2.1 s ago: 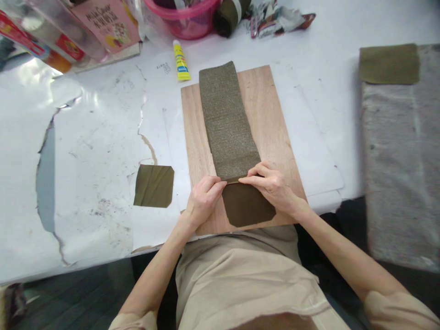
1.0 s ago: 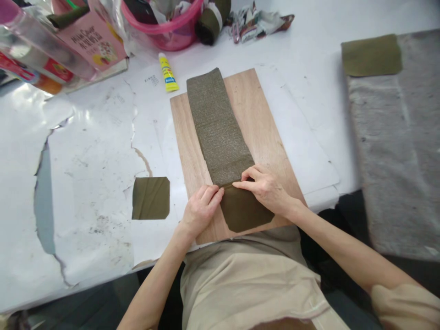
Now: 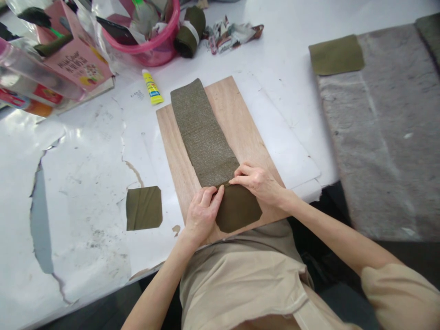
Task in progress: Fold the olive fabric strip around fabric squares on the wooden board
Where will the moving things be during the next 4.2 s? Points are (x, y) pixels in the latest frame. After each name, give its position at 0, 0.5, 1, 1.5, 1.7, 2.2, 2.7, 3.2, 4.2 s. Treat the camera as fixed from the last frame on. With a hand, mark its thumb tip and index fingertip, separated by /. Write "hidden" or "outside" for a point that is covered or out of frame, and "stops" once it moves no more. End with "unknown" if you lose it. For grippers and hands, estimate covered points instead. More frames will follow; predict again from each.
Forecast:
left hand: (217, 200)/(224, 186) (219, 199)/(227, 185) (220, 198)/(233, 183) (222, 195)/(238, 180) (221, 194)/(238, 180) (222, 196)/(237, 179) (223, 195)/(239, 179) (216, 200)/(225, 186) (220, 197)/(220, 187)
right hand: (236, 182)/(231, 185) (243, 182)/(233, 182) (247, 180)/(236, 180) (251, 178)/(241, 178) (250, 177)/(243, 173) (247, 180)/(243, 180) (253, 180)/(247, 180) (252, 182)/(242, 178) (238, 188)/(240, 190)

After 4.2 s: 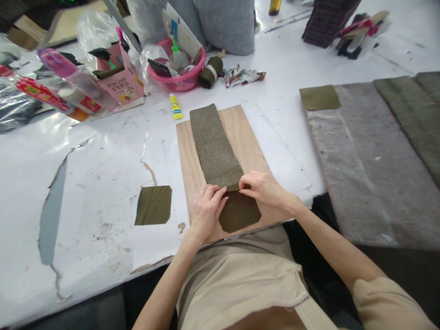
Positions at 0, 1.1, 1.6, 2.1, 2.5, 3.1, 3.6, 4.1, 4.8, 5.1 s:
olive fabric square with clipped corners: (239, 210) (184, 200) (165, 202) (162, 202) (157, 203) (153, 206) stops
left hand: (225, 197)/(226, 189) (159, 198)/(165, 198) (137, 204)/(138, 198) (138, 203)/(138, 200) (153, 203)/(155, 198) (217, 195)/(215, 194) (217, 194)/(215, 194) (217, 193)/(214, 194) (213, 193)/(215, 193) (213, 192)/(214, 192)
right hand: (242, 190)/(243, 192) (240, 185)/(241, 182) (239, 186)/(241, 182) (239, 187)/(241, 182) (235, 190)/(234, 189) (225, 192)/(226, 193) (235, 189)/(232, 184) (225, 191)/(223, 189) (227, 190)/(222, 188) (228, 187)/(223, 189)

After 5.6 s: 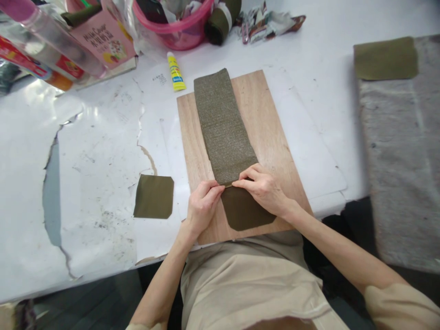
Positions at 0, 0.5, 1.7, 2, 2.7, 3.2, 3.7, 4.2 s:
left hand: (220, 192)/(225, 189) (219, 194)/(224, 188) (218, 195)/(222, 187) (224, 197)/(232, 185) (225, 196)/(234, 184) (227, 198)/(239, 183) (230, 197)/(242, 183) (232, 194)/(245, 180)
right hand: (242, 184)/(233, 185) (241, 185)/(231, 184) (238, 186)/(232, 186) (239, 186)/(232, 185) (248, 182)/(241, 183) (258, 180)/(247, 181) (259, 181)/(250, 181) (264, 178)/(254, 178)

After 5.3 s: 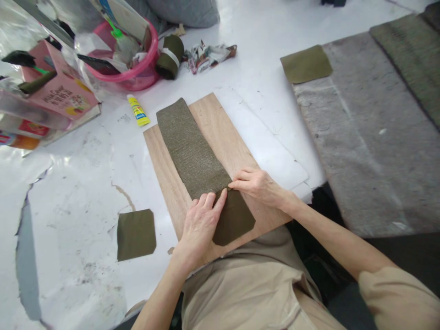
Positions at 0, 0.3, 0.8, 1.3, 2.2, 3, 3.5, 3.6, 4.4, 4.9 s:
olive fabric square with clipped corners: (232, 218) (232, 217) (232, 217) (231, 216) (229, 217) (166, 228) (144, 232) (144, 227) (147, 224) (138, 229)
olive fabric square with clipped corners: hidden hidden hidden hidden hidden (226, 214) (227, 214) (227, 214) (225, 214) (218, 219)
left hand: (213, 208)/(224, 191) (212, 208)/(225, 190) (216, 207)/(228, 188) (208, 214)/(215, 197) (204, 211)/(207, 201) (128, 241)/(142, 233) (107, 250)/(117, 241) (103, 247)/(111, 239) (113, 238)/(118, 234) (129, 232)/(130, 228)
right hand: (238, 188)/(231, 187) (238, 188)/(232, 189) (241, 189)/(232, 188) (241, 192)/(230, 187) (232, 192)/(233, 196) (224, 201)/(229, 194) (225, 204)/(230, 192) (226, 203)/(230, 192) (225, 200)/(228, 195) (218, 204)/(215, 202)

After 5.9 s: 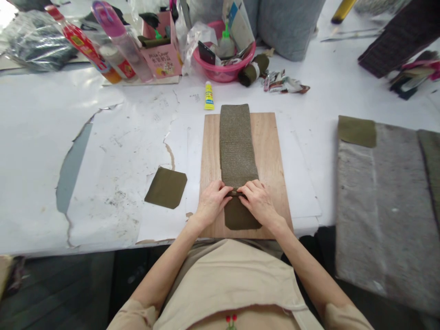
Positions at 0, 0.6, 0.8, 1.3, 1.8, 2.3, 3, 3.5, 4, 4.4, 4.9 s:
right hand: (241, 195)/(239, 194) (245, 196)/(244, 192) (258, 193)/(265, 195) (238, 194)/(236, 191) (242, 192)/(235, 190) (241, 193)/(233, 191) (240, 194)/(233, 192) (240, 194)/(231, 191) (239, 195)/(232, 191) stops

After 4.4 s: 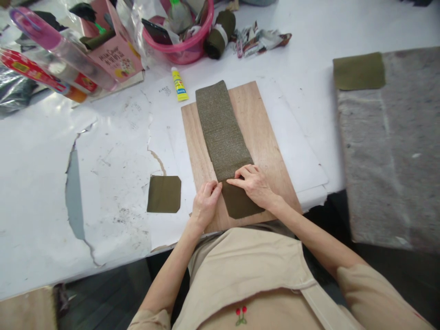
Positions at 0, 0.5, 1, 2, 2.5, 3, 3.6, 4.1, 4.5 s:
left hand: (218, 191)/(223, 185) (223, 190)/(229, 181) (223, 190)/(230, 180) (227, 191)/(237, 178) (228, 190)/(238, 177) (231, 189)/(242, 176) (233, 188)/(246, 175) (233, 187)/(247, 174) (236, 187)/(249, 173)
right hand: (235, 183)/(228, 181) (237, 181)/(230, 180) (243, 177)/(237, 178) (250, 176)/(244, 176) (252, 174)/(247, 174) (254, 175)/(247, 175) (259, 173)/(252, 174) stops

